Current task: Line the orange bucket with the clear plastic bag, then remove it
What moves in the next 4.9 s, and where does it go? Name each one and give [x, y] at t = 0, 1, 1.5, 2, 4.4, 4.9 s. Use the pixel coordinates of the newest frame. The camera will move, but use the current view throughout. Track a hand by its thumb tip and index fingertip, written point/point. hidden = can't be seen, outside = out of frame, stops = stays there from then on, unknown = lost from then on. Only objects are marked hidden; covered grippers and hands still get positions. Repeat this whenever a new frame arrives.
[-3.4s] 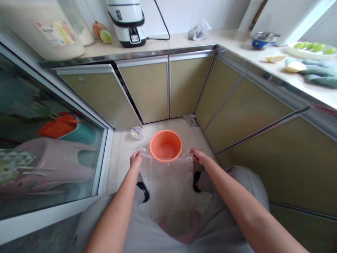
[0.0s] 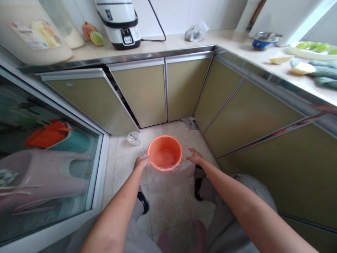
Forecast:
clear plastic bag: [167, 176] [169, 196] [155, 117] [161, 167] [157, 145] [159, 146]
left hand: [151, 157]/[146, 160] [133, 167]/[135, 169] outside [163, 174]/[162, 169] [141, 143]/[143, 142] [143, 148]/[145, 148]
right hand: [187, 158]/[188, 150] [198, 163]/[198, 167] outside/[204, 0] [183, 166]/[188, 170] unknown

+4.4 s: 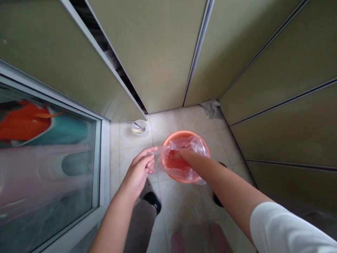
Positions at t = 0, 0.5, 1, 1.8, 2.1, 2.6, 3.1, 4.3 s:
clear plastic bag: [182, 158] [182, 156] [183, 158] [183, 167] [184, 166] [183, 165] [184, 167] [183, 157]
left hand: [155, 155]/[157, 150] [157, 159]/[160, 158] [153, 165]/[154, 162] [155, 170]/[153, 165] [171, 180]/[174, 176] [168, 188]/[168, 183] [163, 158]/[161, 154] [163, 133]/[163, 138]

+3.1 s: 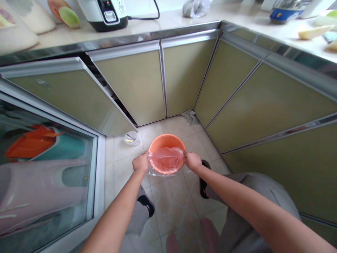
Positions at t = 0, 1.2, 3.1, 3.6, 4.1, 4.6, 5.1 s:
left hand: [150, 156]/[149, 154] [150, 138]/[150, 142] [162, 177]/[161, 174] [162, 178]/[159, 174] [162, 177]/[160, 174] [162, 179]/[162, 175] [162, 186]/[165, 178]
right hand: [184, 156]/[184, 154] [180, 133]/[181, 135] unknown

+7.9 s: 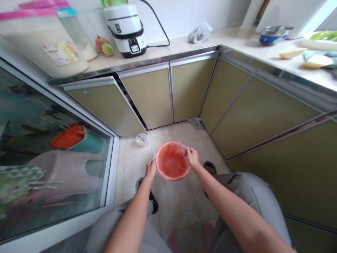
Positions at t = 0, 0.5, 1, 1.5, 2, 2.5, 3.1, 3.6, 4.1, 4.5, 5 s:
clear plastic bag: [173, 160] [172, 159] [175, 175] outside [185, 221] [183, 207] [178, 201] [176, 199] [174, 203] [172, 188] [176, 189]
left hand: [157, 159]/[156, 164] [156, 150]/[157, 153] [137, 181]/[141, 163] outside/[115, 222] [153, 181]/[151, 184] [155, 190]/[154, 192] [149, 182]/[148, 186] [149, 169]/[144, 169] [137, 146]/[147, 163] [145, 133]/[149, 146] [156, 166]/[154, 164]
right hand: [186, 146]/[185, 153] [182, 139]/[181, 144] [216, 161]/[211, 164] outside [215, 176]/[217, 180] [210, 161]/[210, 161] [204, 171]/[203, 171] [199, 168]/[203, 170] [193, 132]/[193, 153] [184, 131]/[186, 144] [197, 167]/[197, 162]

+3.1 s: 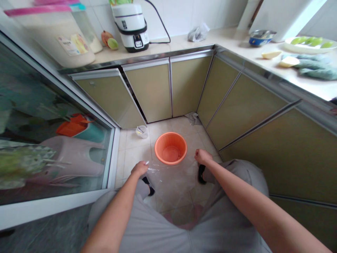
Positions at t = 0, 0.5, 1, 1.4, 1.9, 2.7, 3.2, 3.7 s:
clear plastic bag: [173, 181] [171, 178] [168, 169] [168, 166] [171, 173] [178, 190] [160, 117] [164, 151]
left hand: [148, 166]/[147, 169] [148, 153]/[144, 154] [140, 126]/[148, 142] [146, 121]/[149, 132] [155, 153]/[152, 152] [158, 185]/[155, 190] [116, 41]/[120, 48] [166, 168]/[164, 168]
right hand: [196, 157]/[196, 157] [193, 153]/[195, 155] [187, 116]/[186, 133] [180, 120]/[182, 131] [191, 154]/[191, 150] [196, 188]/[199, 189] [196, 46]/[198, 46] [189, 155]/[193, 157]

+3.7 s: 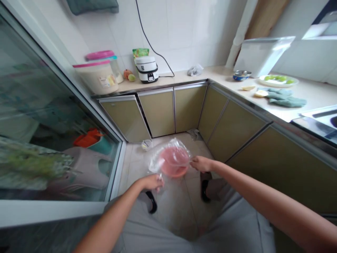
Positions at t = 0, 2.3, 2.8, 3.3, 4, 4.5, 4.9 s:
clear plastic bag: [168, 159] [167, 146] [168, 148] [169, 157] [173, 163] stops
left hand: [170, 174]/[168, 174] [156, 145]/[158, 143] [157, 150]/[157, 149] [151, 153]/[154, 155] [149, 176]/[155, 171] [153, 171]/[154, 170] [153, 164]/[152, 166]

